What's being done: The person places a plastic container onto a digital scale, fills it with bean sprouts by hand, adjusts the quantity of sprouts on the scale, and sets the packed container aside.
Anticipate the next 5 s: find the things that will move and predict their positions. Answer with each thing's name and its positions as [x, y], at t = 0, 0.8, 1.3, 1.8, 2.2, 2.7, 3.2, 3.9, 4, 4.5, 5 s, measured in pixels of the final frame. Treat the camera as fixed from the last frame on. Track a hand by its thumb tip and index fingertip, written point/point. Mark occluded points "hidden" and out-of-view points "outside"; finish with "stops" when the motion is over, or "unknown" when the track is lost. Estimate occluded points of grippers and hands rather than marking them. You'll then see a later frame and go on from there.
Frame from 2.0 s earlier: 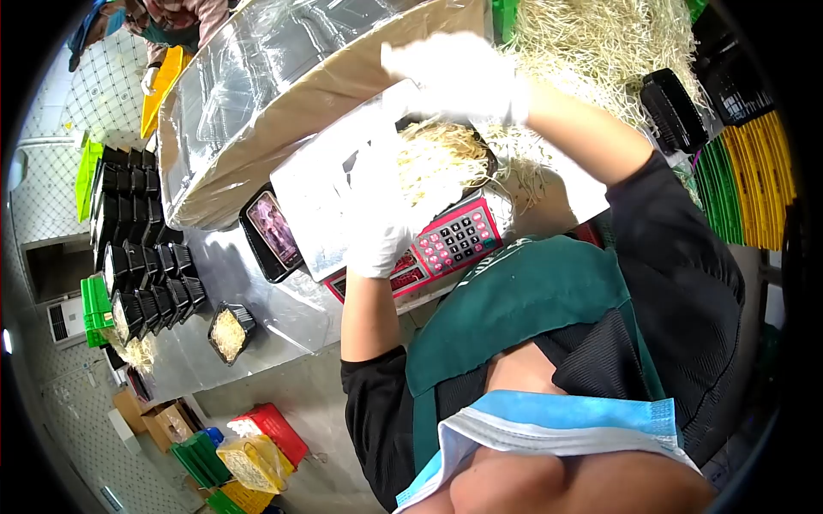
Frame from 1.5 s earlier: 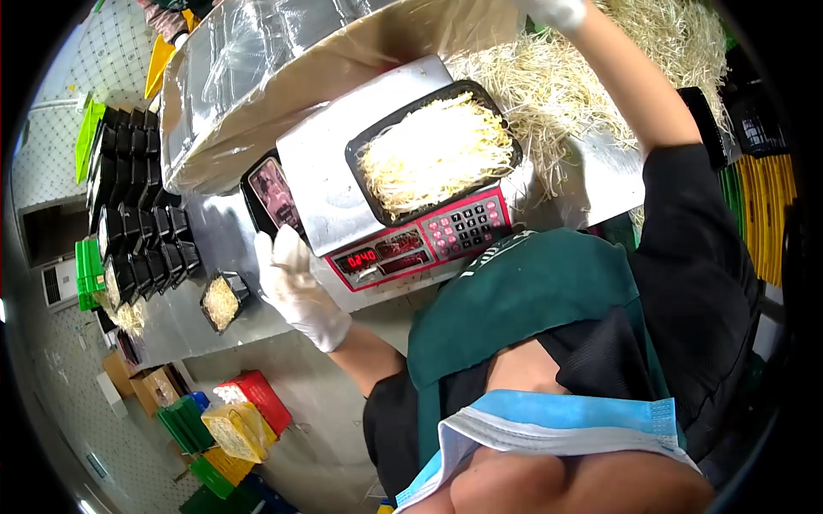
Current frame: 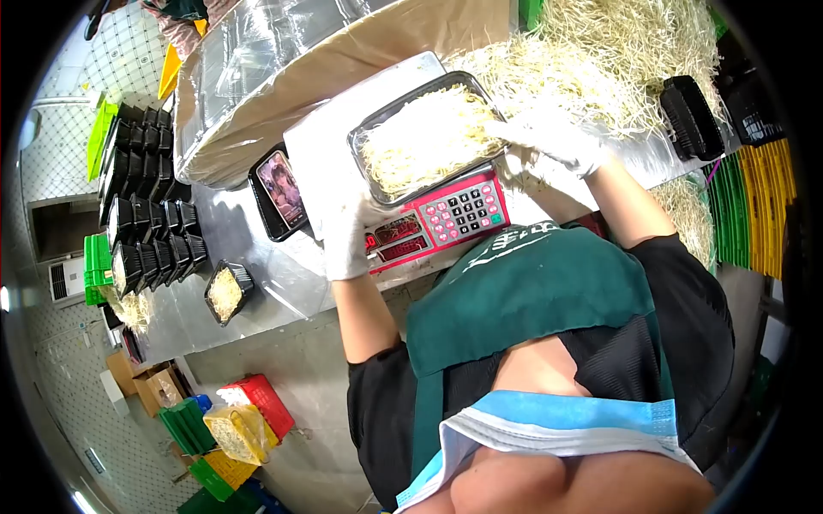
black plastic tray of bean sprouts: [428, 139] [414, 161] [209, 293] stops
black plastic tray: [694, 117] [694, 117] [694, 117] [695, 114] [708, 92] [452, 93] [376, 138] stops
left hand: [356, 178]/[363, 172] [407, 195]/[407, 180] [208, 301]/[219, 299] [507, 206]/[484, 178] [562, 160]/[526, 127] [440, 133]/[399, 106] [560, 162]/[531, 130] [494, 61]/[459, 52] [514, 69]/[483, 53] [557, 138]/[538, 92] [534, 93]/[538, 80]
right hand: [489, 129]/[496, 142] [368, 128]/[365, 111] [648, 111]/[653, 104] [684, 119]/[688, 129] [707, 113]/[710, 104] [575, 104]/[562, 68] [529, 113]/[520, 103] [553, 90]/[531, 40] [548, 85]/[536, 35] [614, 90]/[591, 64] [605, 80]/[584, 53]

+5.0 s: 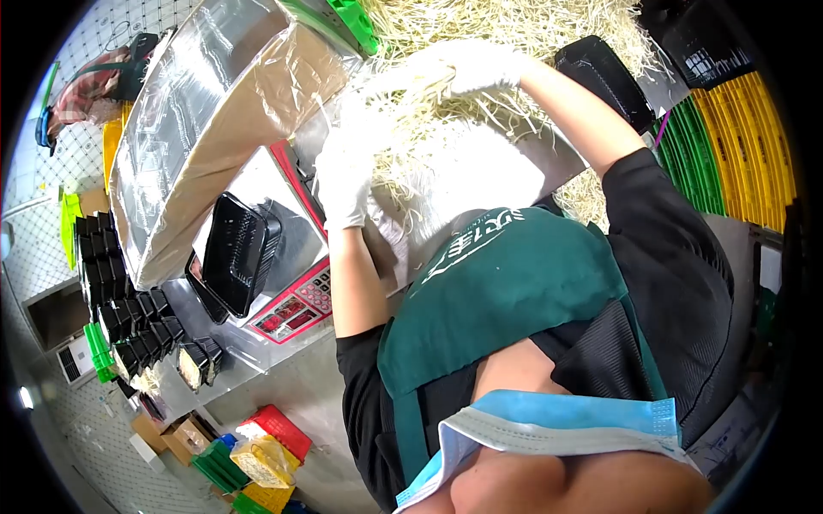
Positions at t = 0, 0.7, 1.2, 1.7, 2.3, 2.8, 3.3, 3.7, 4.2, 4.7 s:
left hand: [364, 149]/[367, 131] [402, 189]/[384, 164] [396, 190]/[381, 170] [424, 232]/[400, 200] [426, 221]/[410, 192] [433, 248]/[371, 205] [410, 200]/[391, 172] [398, 207]/[373, 185] [379, 148]/[366, 131] [403, 178]/[394, 158]
right hand: [447, 94]/[415, 71] [450, 163]/[426, 139] [464, 145]/[447, 129] [456, 165]/[441, 142] [469, 168]/[455, 147] [402, 140]/[401, 126] [507, 193]/[491, 130] [487, 113]/[467, 79] [461, 92]/[432, 71] [402, 127]/[384, 105]

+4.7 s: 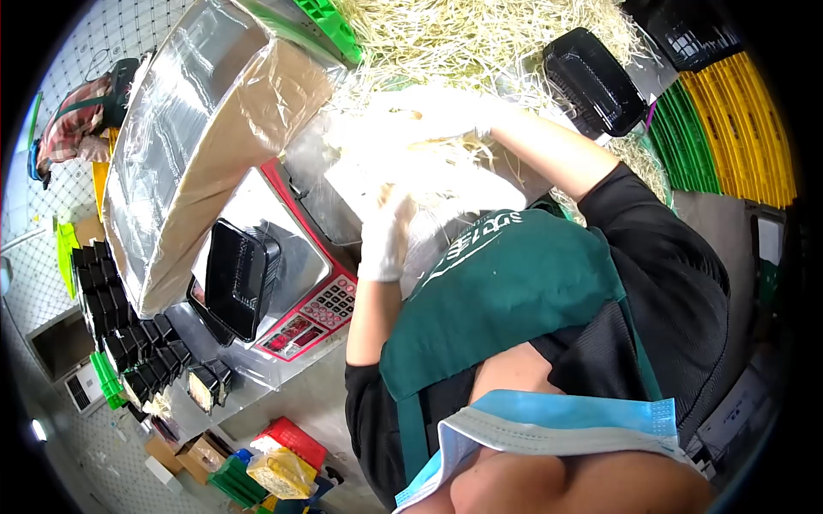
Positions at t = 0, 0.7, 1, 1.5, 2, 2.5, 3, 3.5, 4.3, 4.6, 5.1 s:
black plastic tray: [239, 279] [239, 279] [239, 279] [239, 279] [239, 279] [235, 277] [298, 204] [275, 254] [267, 279] stops
bunch of bean sprouts: hidden hidden hidden hidden [423, 198] [432, 190] [358, 192] [273, 268] [282, 265] [277, 279] [286, 258]
left hand: [398, 190]/[388, 170] [402, 157]/[390, 134] [375, 120]/[379, 89] [415, 188]/[404, 166] [405, 217]/[390, 208] [231, 322]/[200, 323] [293, 244]/[246, 213] [254, 297]/[242, 282] [273, 280]/[238, 259] [224, 335]/[202, 298] [285, 275]/[254, 248]
right hand: [394, 139]/[373, 117] [440, 140]/[409, 98] [452, 121]/[429, 84] [430, 138]/[396, 116] [388, 212]/[370, 183] [386, 187]/[360, 179] [378, 165]/[314, 155] [285, 294]/[258, 261] [267, 212]/[254, 201] [284, 263]/[265, 249] [296, 215]/[280, 208]

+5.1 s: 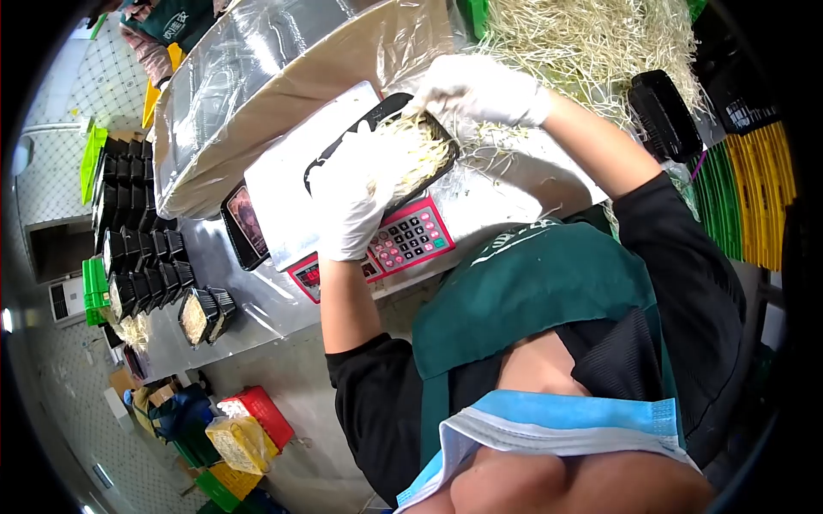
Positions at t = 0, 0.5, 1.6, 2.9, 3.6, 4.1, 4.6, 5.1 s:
bunch of bean sprouts: [396, 157] [360, 177] stops
left hand: [389, 172]/[372, 129] [283, 190]/[271, 175] [523, 148]/[482, 113] [514, 202]/[480, 148] [511, 206]/[478, 157] [503, 159]/[493, 140] [496, 158]/[482, 142] [511, 167]/[493, 141]
right hand: [439, 108]/[421, 99] [375, 163]/[346, 124] [540, 120]/[543, 84] [529, 100]/[519, 71] [519, 114]/[506, 99] [523, 100]/[515, 87] [524, 107]/[513, 101] [564, 123]/[546, 104]

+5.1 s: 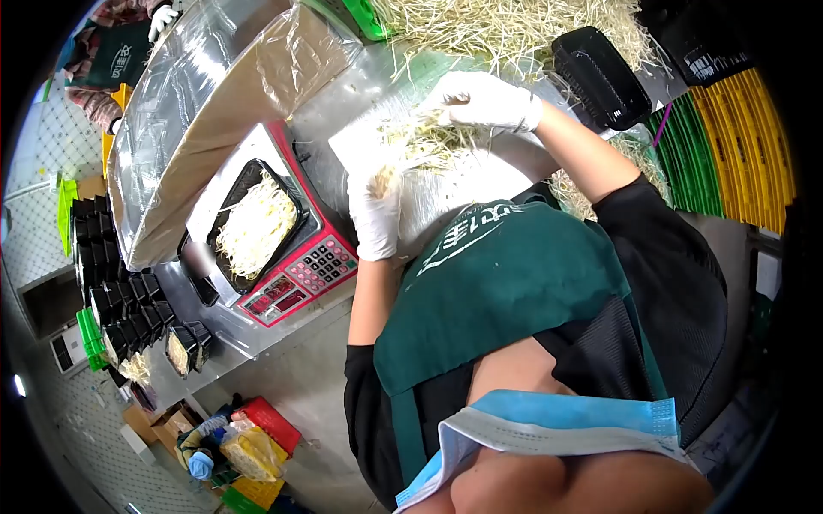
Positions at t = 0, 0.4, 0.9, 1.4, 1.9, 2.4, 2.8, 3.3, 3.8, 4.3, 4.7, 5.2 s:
left hand: [404, 179]/[379, 158] [410, 177]/[391, 158] [426, 211]/[371, 183] [414, 212]/[371, 187] [413, 165]/[389, 141] [417, 177]/[381, 149] [423, 197]/[382, 167] [404, 189]/[401, 161] [422, 209]/[422, 193] [390, 213]/[384, 198] [442, 189]/[418, 151] [397, 136]/[390, 112]
right hand: [450, 121]/[429, 104] [430, 160]/[414, 107] [438, 145]/[417, 104] [529, 132]/[550, 87] [447, 158]/[435, 117] [419, 149]/[401, 113] [473, 158]/[437, 126] [446, 166]/[426, 120] [438, 187]/[402, 151] [441, 168]/[412, 141] [464, 188]/[438, 154] [432, 126]/[404, 100]

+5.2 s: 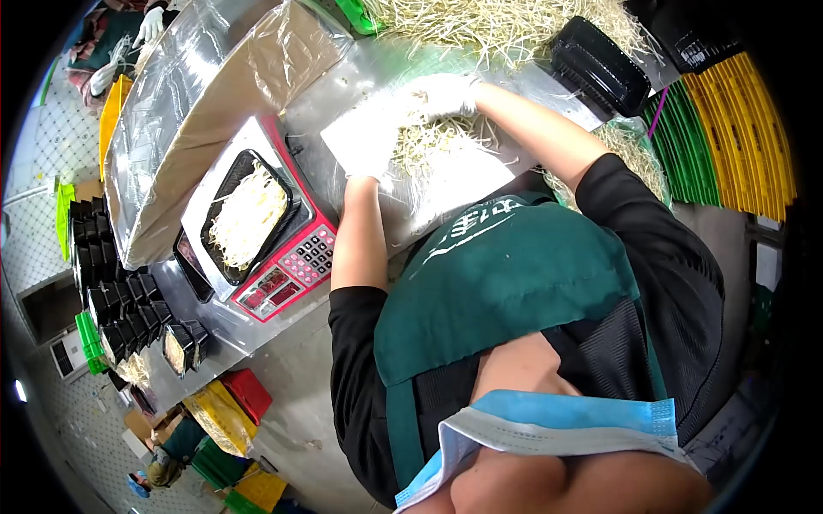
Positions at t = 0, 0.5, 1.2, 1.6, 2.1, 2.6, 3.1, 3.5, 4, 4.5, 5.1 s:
black plastic tray: [599, 67] [599, 67] [599, 67] [599, 67] [599, 67] [599, 67] [599, 67] [599, 67] [599, 67] [599, 67] [502, 115]
small handful of bean sprouts: hidden hidden [432, 177] [489, 111] [592, 56] [604, 68] [604, 68] [604, 68] [604, 68] [604, 68] [512, 113]
left hand: [389, 126]/[381, 103] [426, 175]/[403, 148] [426, 196]/[407, 170] [426, 204]/[378, 174] [404, 163]/[366, 141] [358, 113]/[309, 115] [433, 217]/[389, 173] [500, 157]/[463, 116] [408, 86]/[365, 68] [549, 178]/[560, 153] [457, 117]/[462, 117]
right hand: [423, 115]/[394, 90] [457, 146]/[440, 109] [439, 198]/[413, 150] [489, 101]/[468, 73] [590, 68]/[590, 30] [415, 116]/[405, 66] [442, 101]/[425, 69] [434, 131]/[420, 115] [607, 157]/[608, 129] [623, 134]/[635, 114] [621, 80]/[632, 55]

